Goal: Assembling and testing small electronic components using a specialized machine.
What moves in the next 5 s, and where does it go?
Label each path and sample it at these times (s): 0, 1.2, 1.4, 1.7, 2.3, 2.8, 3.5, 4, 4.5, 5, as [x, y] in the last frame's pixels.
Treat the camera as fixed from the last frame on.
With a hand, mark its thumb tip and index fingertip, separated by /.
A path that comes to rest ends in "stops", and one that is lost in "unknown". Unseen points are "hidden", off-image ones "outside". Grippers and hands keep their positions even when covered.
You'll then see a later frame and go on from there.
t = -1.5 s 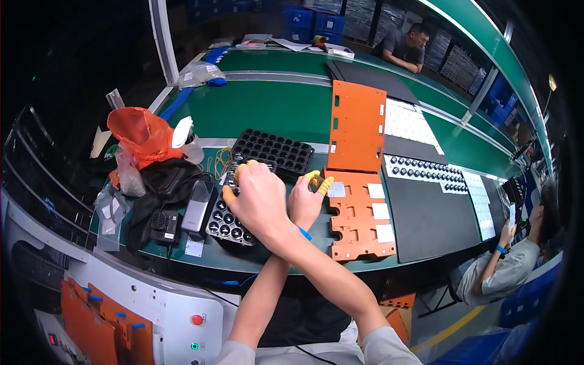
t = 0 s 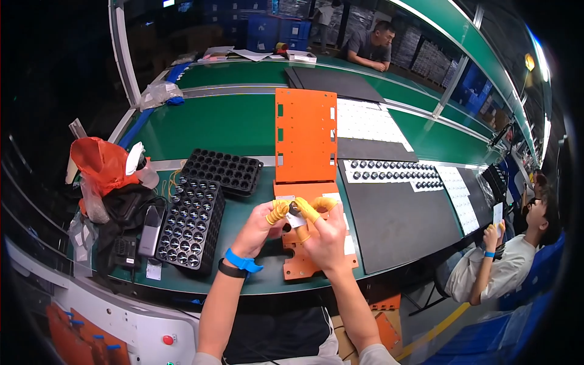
small white square circuit board: hidden hidden hidden hidden [248, 246] [260, 252] [259, 254] [272, 265] [298, 269] [315, 257]
round black lens: [295, 208] hidden hidden hidden [256, 226] [266, 249] [260, 257] [272, 267] [292, 267] [311, 251]
left hand: [288, 211]/[294, 204] [281, 228]/[275, 228] [277, 228]/[274, 227] [281, 228]/[279, 231] [202, 219]/[260, 203] [209, 230]/[261, 209] [216, 235]/[250, 213] [259, 247]/[280, 233] [273, 238]/[313, 242] [294, 265]/[306, 242]
right hand: [295, 223]/[299, 204] [258, 230]/[261, 205] [193, 211]/[200, 202] [177, 199]/[193, 193] [254, 237]/[261, 221] [271, 257]/[267, 241] [268, 274]/[262, 254] [283, 278]/[271, 260] [290, 276]/[290, 254] [307, 259]/[311, 240]

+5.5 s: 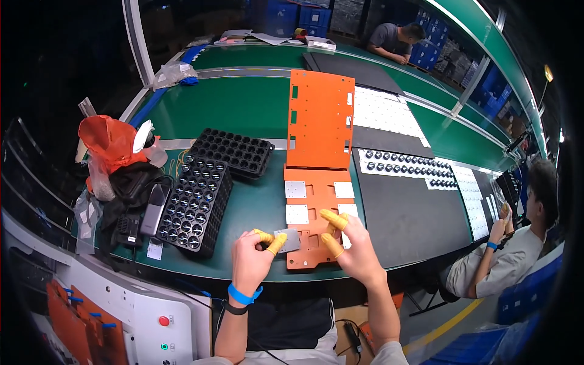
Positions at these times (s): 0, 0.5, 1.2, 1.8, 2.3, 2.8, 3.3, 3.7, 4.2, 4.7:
orange hinged fixture: [318, 172] [329, 172] [315, 210] [232, 247] hidden hidden hidden hidden hidden hidden
orange hinged fixture with white label: [68, 324] [68, 324] [68, 324] [68, 324] [68, 324] [68, 324] [68, 324] [68, 324] [72, 334] [65, 336]
small white square circuit board: [287, 240] [307, 241] hidden hidden hidden hidden hidden hidden hidden hidden
left hand: [283, 239]/[273, 240] [296, 239]/[286, 240] [299, 238]/[294, 239] [230, 351]/[196, 315] unknown
right hand: [324, 239]/[323, 214] [346, 122]/[363, 113] [351, 236]/[361, 208] [312, 286]/[312, 222] unknown

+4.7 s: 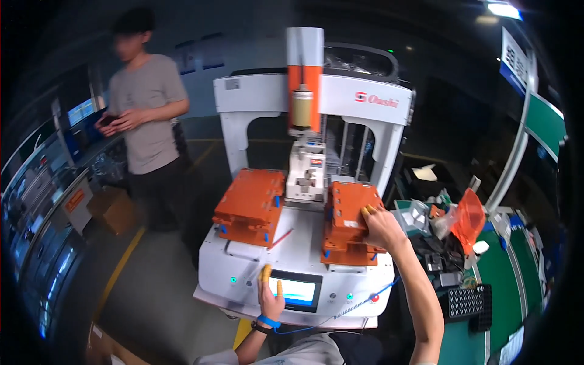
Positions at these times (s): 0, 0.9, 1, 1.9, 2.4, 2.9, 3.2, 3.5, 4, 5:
orange hinged fixture with white label: [356, 206] [394, 294] [426, 310] outside outside outside outside outside outside outside
right hand: [364, 239]/[368, 215] [359, 330]/[366, 311] [376, 352]/[387, 335] outside outside/[471, 357] [471, 357]/[486, 348] [483, 359]/[485, 356] outside/[468, 356] outside unknown

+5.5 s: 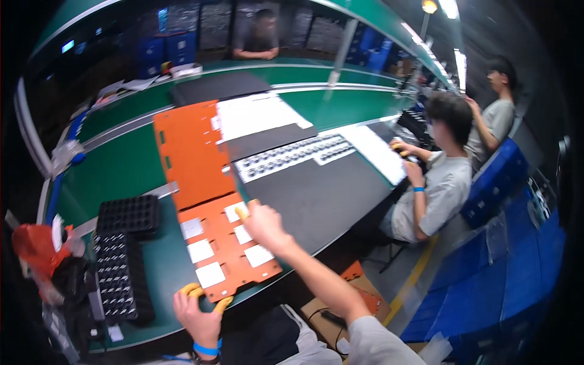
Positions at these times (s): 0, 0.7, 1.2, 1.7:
white board with black lens: [235, 212] [281, 212] [313, 212] [317, 173]
white board with black lens: [243, 234] [296, 195] stops
right hand: [240, 210]/[254, 210] [295, 202]/[300, 199] [313, 216]/[322, 210] [322, 175]/[319, 167]

